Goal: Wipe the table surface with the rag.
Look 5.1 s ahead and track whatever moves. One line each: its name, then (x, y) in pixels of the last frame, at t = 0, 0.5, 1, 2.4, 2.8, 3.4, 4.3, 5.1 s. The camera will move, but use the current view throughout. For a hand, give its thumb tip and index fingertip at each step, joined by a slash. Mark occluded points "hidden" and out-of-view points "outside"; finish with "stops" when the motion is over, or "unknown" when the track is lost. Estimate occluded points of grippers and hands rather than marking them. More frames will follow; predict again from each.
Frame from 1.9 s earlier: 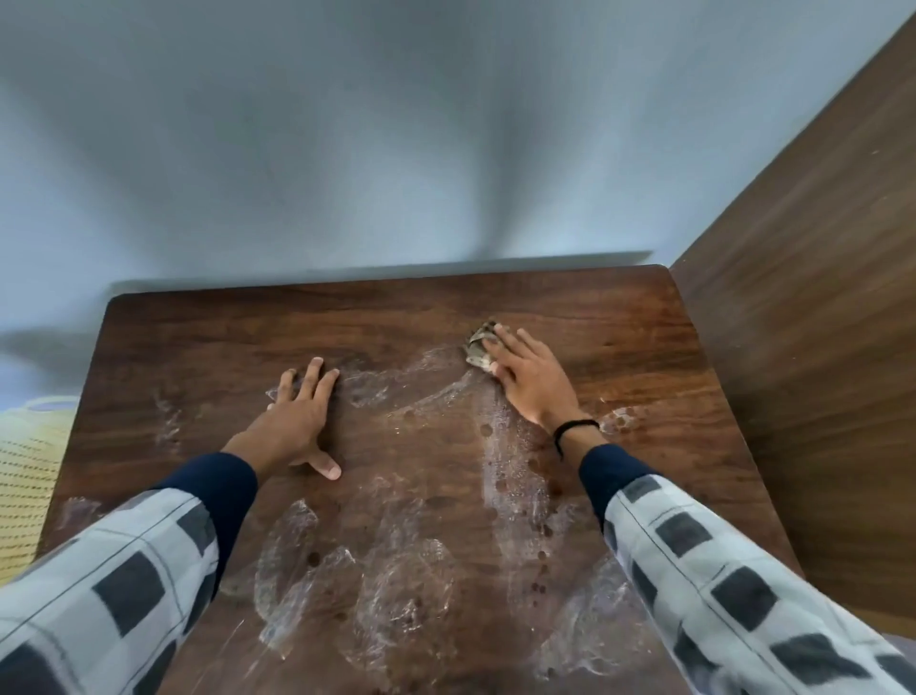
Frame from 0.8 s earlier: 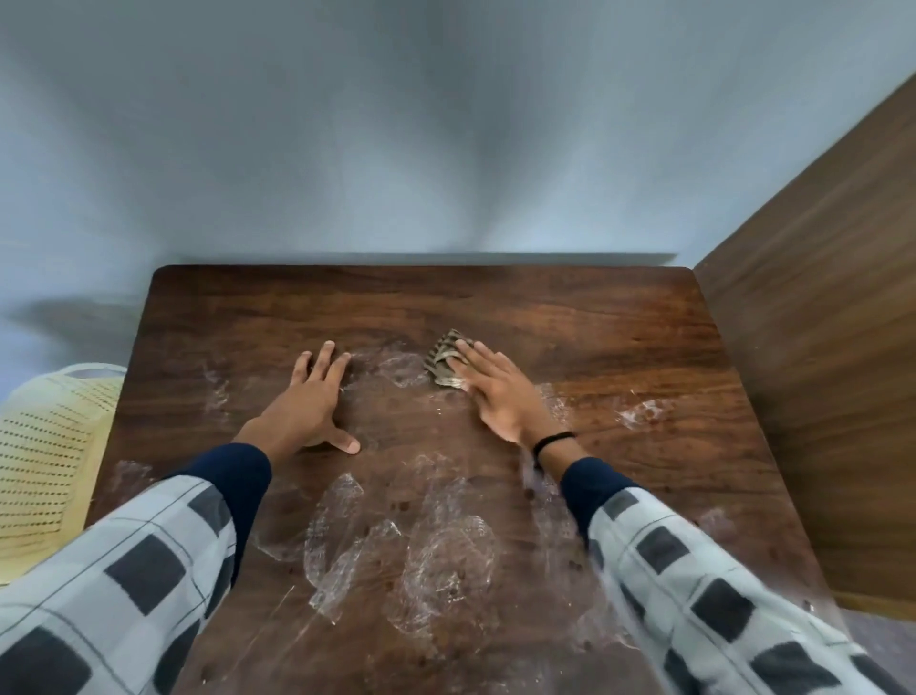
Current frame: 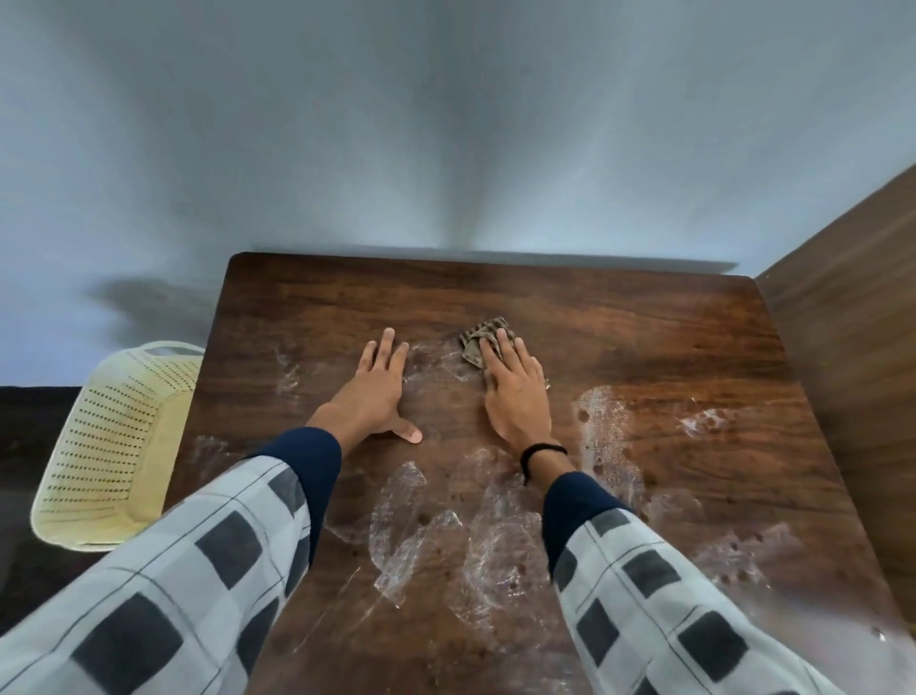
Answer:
checkered brown rag: (487, 342) (481, 334) (409, 348) (373, 347) (326, 355) (302, 341) (289, 348) (202, 366)
left hand: (417, 444)/(399, 342) (318, 467)/(304, 356) (316, 466)/(303, 356) (278, 490)/(226, 387) (279, 490)/(226, 390) (276, 489)/(225, 387) (274, 510)/(217, 411) (257, 542)/(213, 428)
right hand: (492, 374)/(485, 339) (472, 359)/(474, 326) (416, 382)/(408, 338) (372, 379)/(368, 343) (335, 387)/(321, 350) (325, 360)/(303, 329) (312, 374)/(288, 342) (233, 389)/(197, 359)

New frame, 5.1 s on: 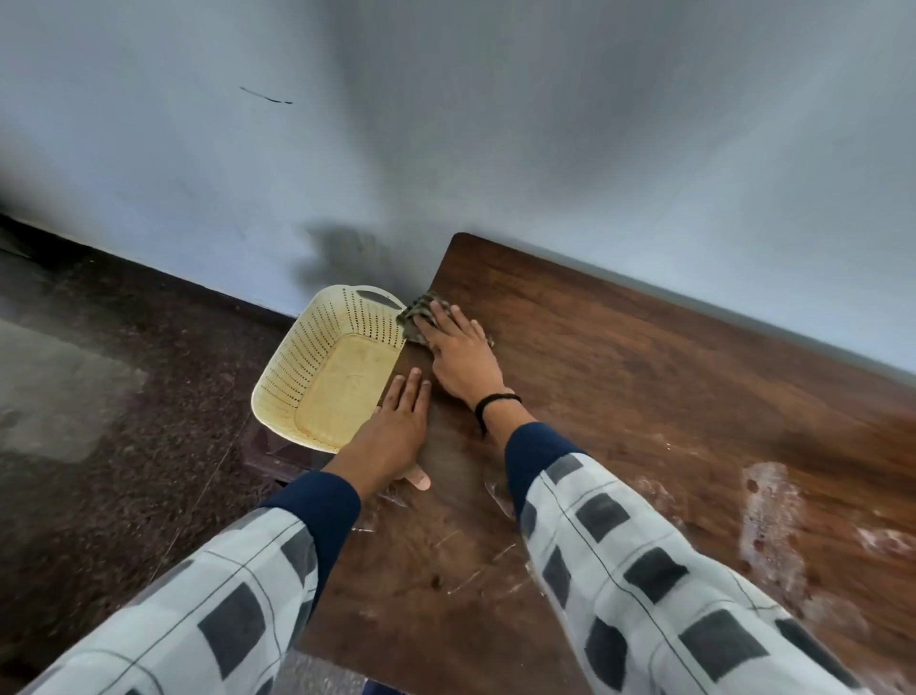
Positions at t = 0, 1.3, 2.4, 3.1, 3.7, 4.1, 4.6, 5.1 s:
checkered brown rag: (424, 320) (559, 368) (701, 416) (728, 434) (789, 457) (735, 454) (738, 450) (855, 484)
left hand: (428, 485)/(420, 375) (449, 476)/(441, 369) (448, 476)/(441, 372) (508, 463)/(488, 358) (557, 481)/(559, 384) (557, 481)/(559, 385) (555, 480)/(558, 384) (641, 490)/(635, 397)
right hand: (441, 347)/(420, 312) (565, 396)/(558, 362) (675, 442)/(696, 410) (704, 459)/(725, 426) (771, 488)/(784, 456) (734, 493)/(734, 453) (729, 482)/(733, 447) (847, 512)/(861, 480)

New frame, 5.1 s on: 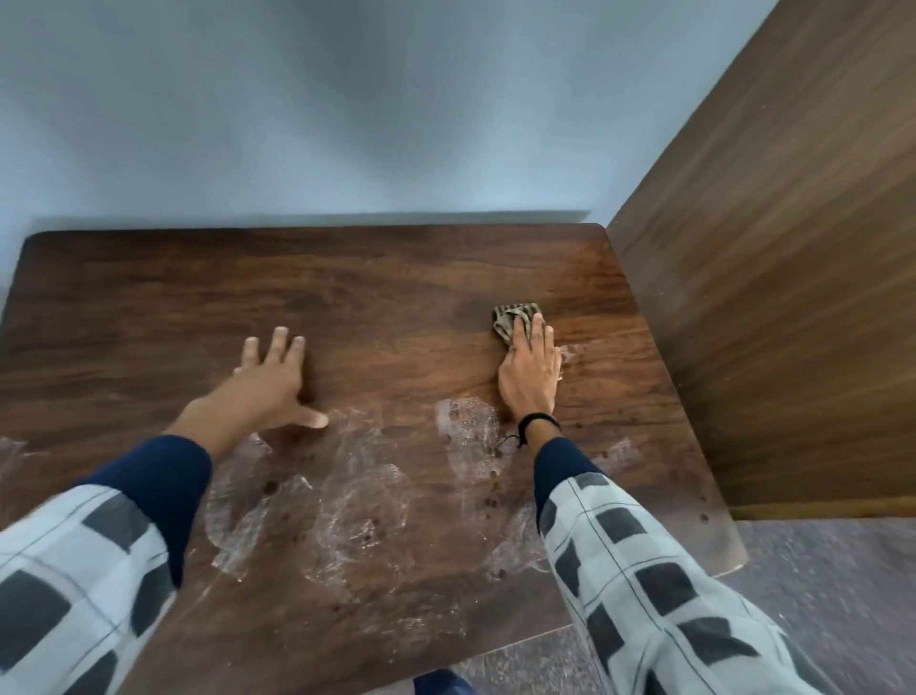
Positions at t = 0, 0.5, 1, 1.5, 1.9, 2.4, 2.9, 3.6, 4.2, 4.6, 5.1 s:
checkered brown rag: (517, 324) (517, 323) (539, 330) (576, 327) (604, 323) (629, 323) (441, 354) (413, 399) (334, 378) (317, 373) (345, 365)
left hand: (322, 423)/(295, 336) (384, 418)/(365, 339) (385, 417)/(364, 340) (386, 416)/(365, 340) (386, 418)/(365, 341) (387, 418)/(367, 339) (382, 408)/(354, 346) (405, 409)/(406, 377) (306, 393)/(308, 361) (370, 385)/(314, 353) (364, 377)/(368, 352)
right hand: (518, 350)/(522, 318) (515, 350)/(518, 319) (535, 359)/(542, 326) (571, 353)/(577, 323) (613, 348)/(610, 317) (614, 347)/(632, 319) (447, 388)/(440, 349) (473, 395)/(475, 387) (496, 410)/(500, 360) stops

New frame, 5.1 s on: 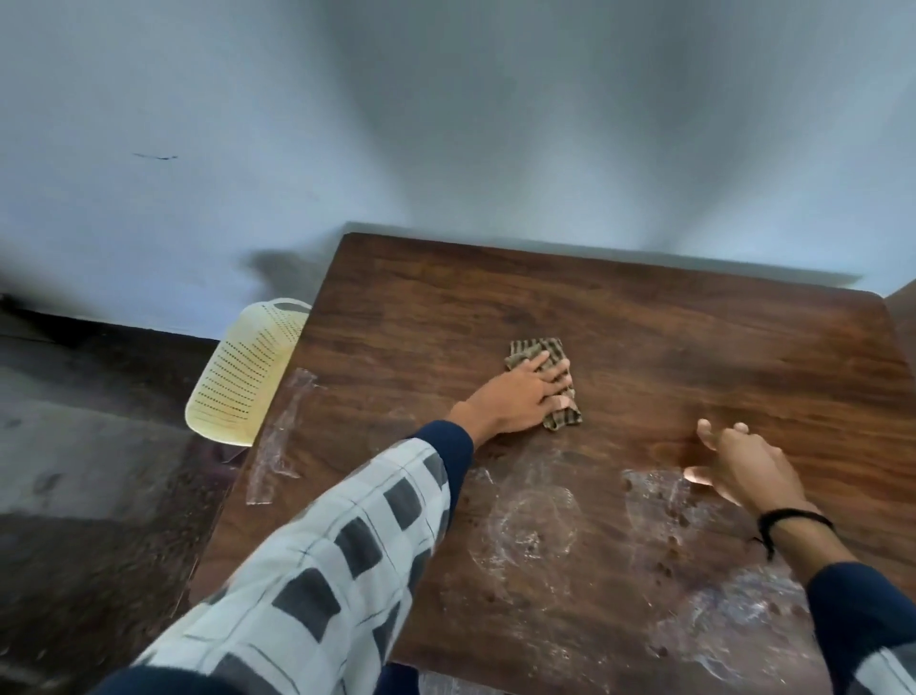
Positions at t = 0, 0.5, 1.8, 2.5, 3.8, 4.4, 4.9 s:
checkered brown rag: (544, 381) (367, 365) (319, 361) (326, 359) (290, 422) (288, 436) (282, 445)
left hand: (560, 397)/(566, 375) (385, 362)/(375, 351) (341, 367)/(327, 335) (354, 358)/(317, 332) (320, 427)/(286, 392) (316, 431)/(276, 407) (313, 432)/(264, 413)
right hand: (691, 472)/(706, 428) (562, 418)/(577, 364) (470, 418)/(480, 355) stops

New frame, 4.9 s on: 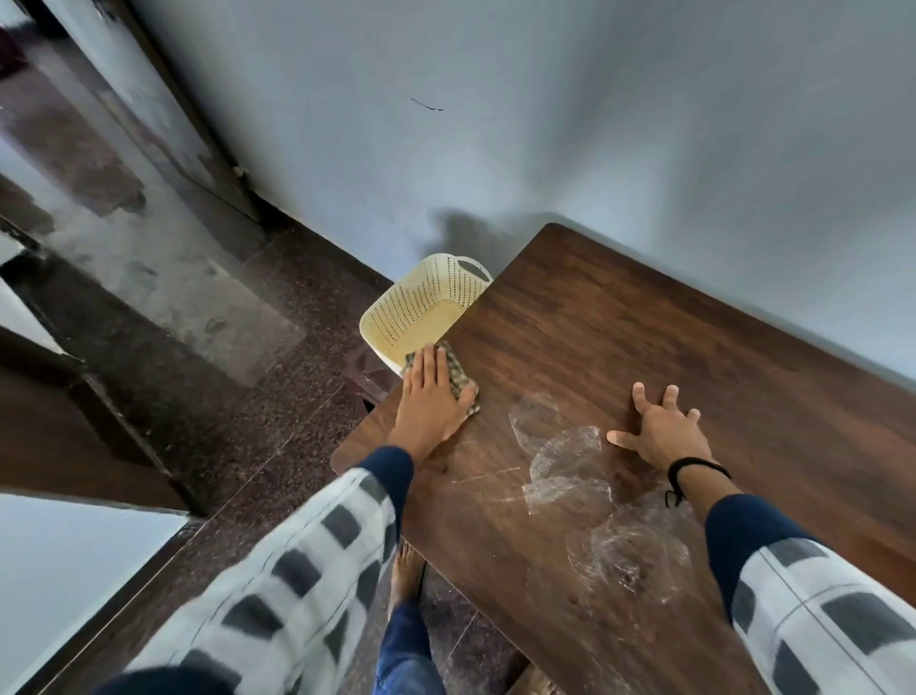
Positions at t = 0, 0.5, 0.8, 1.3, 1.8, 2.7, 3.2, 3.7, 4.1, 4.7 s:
checkered brown rag: (441, 380) (388, 436) (375, 442) (372, 468) (379, 448) (390, 437) (423, 435) (430, 446) (498, 369) (486, 413)
left hand: (471, 381)/(436, 347) (419, 437)/(375, 407) (406, 440)/(357, 415) (404, 475)/(362, 441) (412, 449)/(364, 422) (422, 438)/(373, 415) (457, 434)/(407, 408) (463, 452)/(415, 424) (532, 375)/(495, 345) (519, 422)/(485, 385)

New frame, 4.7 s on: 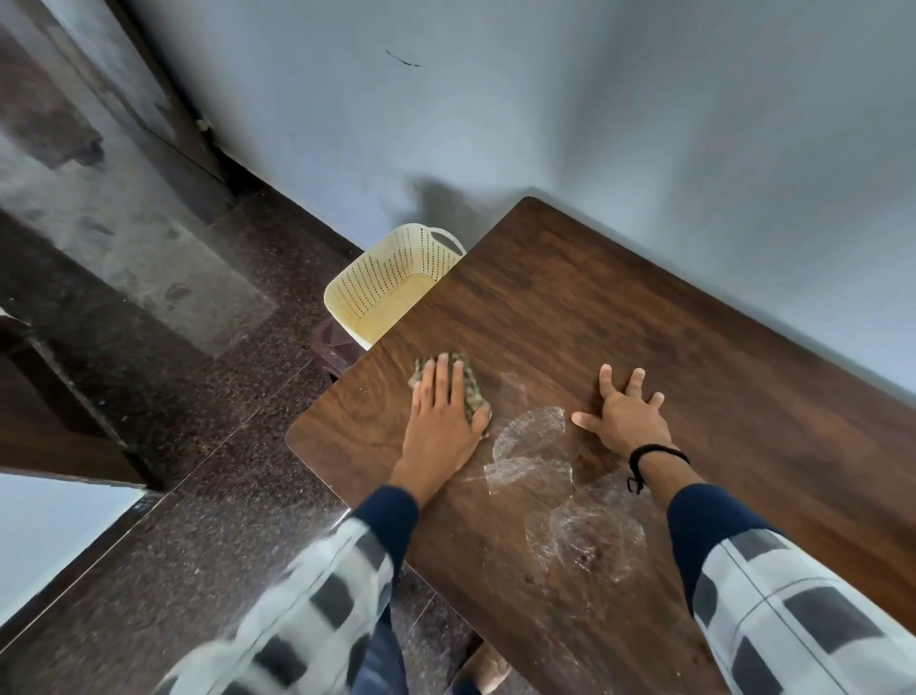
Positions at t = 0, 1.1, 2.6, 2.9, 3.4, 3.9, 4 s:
checkered brown rag: (449, 391) (476, 374) (499, 359) (519, 347) (495, 375) (484, 406) (495, 399)
left hand: (483, 402)/(450, 363) (510, 385)/(474, 350) (501, 385)/(529, 346) (519, 369)/(551, 338) (476, 388)/(528, 376) (451, 414)/(504, 416) (473, 406)/(524, 404)
right hand: (575, 414)/(609, 366) (575, 414)/(609, 366) (495, 621)/(519, 619) (508, 617)/(569, 679) (511, 608)/(571, 691) stops

